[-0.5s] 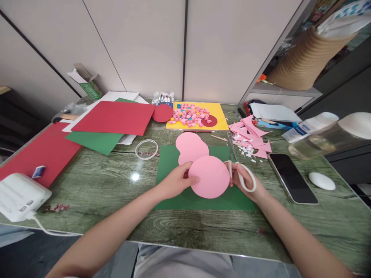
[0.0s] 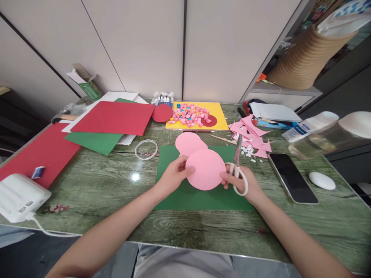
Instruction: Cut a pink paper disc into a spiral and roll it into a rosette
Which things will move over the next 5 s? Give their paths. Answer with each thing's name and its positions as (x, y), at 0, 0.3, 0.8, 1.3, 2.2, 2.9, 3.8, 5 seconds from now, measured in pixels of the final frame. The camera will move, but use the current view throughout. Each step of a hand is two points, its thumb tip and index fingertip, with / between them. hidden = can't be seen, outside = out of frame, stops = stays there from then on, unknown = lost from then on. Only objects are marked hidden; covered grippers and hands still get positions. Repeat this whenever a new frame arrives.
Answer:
pink paper disc: (206, 169) (199, 158) (190, 150) (193, 153) (192, 153) (192, 155) (191, 155) (193, 160)
white-handled scissors: (237, 168) (234, 168) (225, 175) (225, 175) (224, 175) stops
left hand: (197, 168)/(196, 165) (189, 159)/(187, 157) (181, 156)/(177, 151) (190, 163)/(183, 154) (189, 162)/(183, 153) (188, 161)/(183, 152) (187, 162)/(183, 154) (186, 165)/(183, 159)
right hand: (219, 177)/(225, 178) (225, 169)/(224, 179) (219, 177)/(221, 189) (217, 178)/(220, 189) stops

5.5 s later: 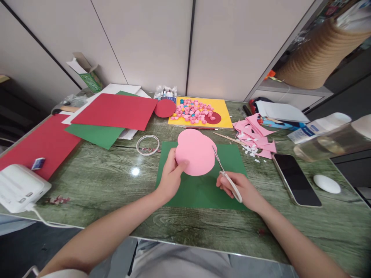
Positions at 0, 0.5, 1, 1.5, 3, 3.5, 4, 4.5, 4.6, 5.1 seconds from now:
left hand: (187, 160)/(185, 155) (187, 163)/(187, 157) (184, 157)/(183, 154) (184, 161)/(185, 156) (186, 156)/(184, 152) (188, 157)/(185, 153) (184, 154)/(182, 152) (186, 156)/(184, 153) (186, 155)/(183, 152) (184, 153)/(182, 150)

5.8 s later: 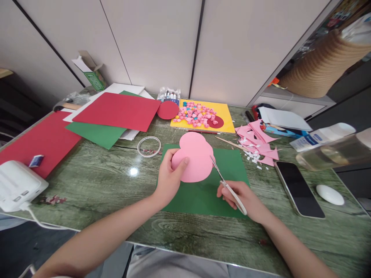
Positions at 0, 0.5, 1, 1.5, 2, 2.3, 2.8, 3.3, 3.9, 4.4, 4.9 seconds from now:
left hand: (187, 157)/(184, 155) (188, 160)/(186, 156) (188, 158)/(184, 155) (193, 162)/(187, 153) (192, 163)/(187, 155) (190, 161)/(184, 155) (191, 164)/(188, 157) (190, 163)/(185, 156) (192, 165)/(188, 159) (189, 161)/(184, 157) (189, 163)/(187, 158)

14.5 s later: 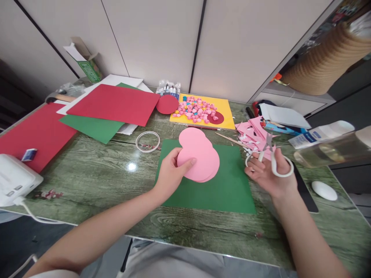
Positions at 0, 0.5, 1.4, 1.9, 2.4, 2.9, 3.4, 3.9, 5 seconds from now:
pink paper disc: (198, 164) (198, 166) (202, 174) (202, 174) (197, 166) stops
white-handled scissors: (267, 155) (262, 153) (245, 187) (241, 179) (239, 180) (237, 182) stops
left hand: (194, 159)/(191, 155) (196, 160)/(193, 156) (199, 168)/(199, 156) (200, 168)/(200, 157) (195, 159)/(194, 151) (195, 160)/(193, 150) (195, 160)/(194, 151) stops
right hand: (278, 147)/(254, 157) (271, 149)/(243, 155) (242, 194)/(236, 201) (239, 183)/(231, 193) (233, 183)/(230, 189) (231, 186)/(229, 195) (231, 189)/(229, 196) (230, 186)/(228, 196) (228, 184)/(228, 195)

